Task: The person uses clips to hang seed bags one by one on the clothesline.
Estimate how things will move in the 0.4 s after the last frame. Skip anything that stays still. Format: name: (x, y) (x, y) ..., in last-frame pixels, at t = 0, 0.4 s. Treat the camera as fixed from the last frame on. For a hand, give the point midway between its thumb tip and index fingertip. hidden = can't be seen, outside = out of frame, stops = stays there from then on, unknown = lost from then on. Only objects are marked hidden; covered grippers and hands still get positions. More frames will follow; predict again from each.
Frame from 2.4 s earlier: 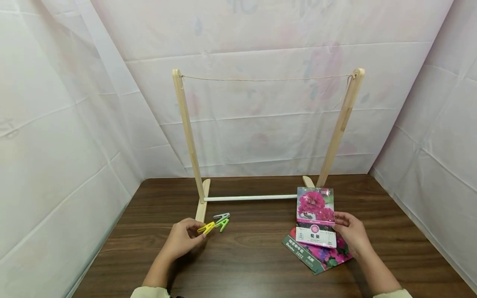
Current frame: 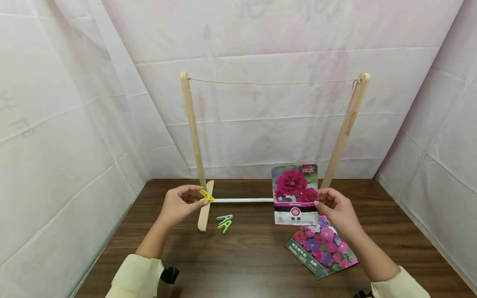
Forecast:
left hand: (199, 197) (201, 187)

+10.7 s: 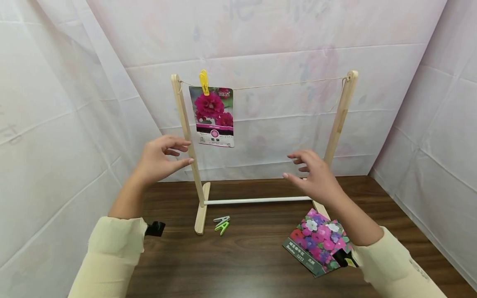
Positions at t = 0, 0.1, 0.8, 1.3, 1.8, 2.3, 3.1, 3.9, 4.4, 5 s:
multicolored petunia seed bag: (317, 243) (317, 243) (317, 243) (317, 243) (317, 243) (317, 243) (317, 243) (323, 247) (329, 252) (332, 254)
pink flower seed bag with green label: hidden hidden hidden hidden hidden hidden hidden (350, 252) (358, 260) (361, 264)
left hand: (184, 153) (183, 156) (185, 173) (189, 187) (194, 197) (202, 208) (209, 220) (214, 221) stops
right hand: (280, 166) (283, 169) (301, 181) (312, 191) (323, 198) (330, 208) (338, 223) (338, 231) (337, 236) (336, 234)

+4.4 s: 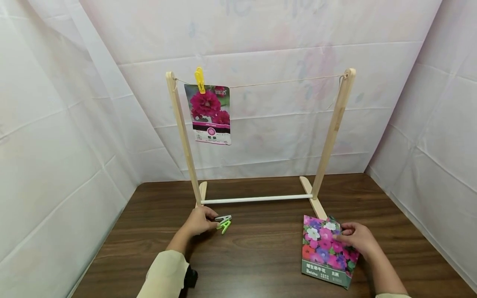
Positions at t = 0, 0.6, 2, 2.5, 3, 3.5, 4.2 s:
white clip: (224, 219) (223, 219) (223, 221) (223, 217) (229, 210) (229, 204) (233, 198)
multicolored petunia seed bag: (325, 250) (328, 252) (323, 239) (321, 237) (311, 226) (305, 223) (295, 211)
pink flower seed bag with green label: (352, 261) (355, 265) (340, 259) stops
left hand: (212, 222) (211, 222) (213, 220) (213, 214) (217, 208) (219, 206) (221, 197)
right hand: (333, 233) (332, 231) (333, 218) (332, 215) (325, 210) (318, 207) (307, 199)

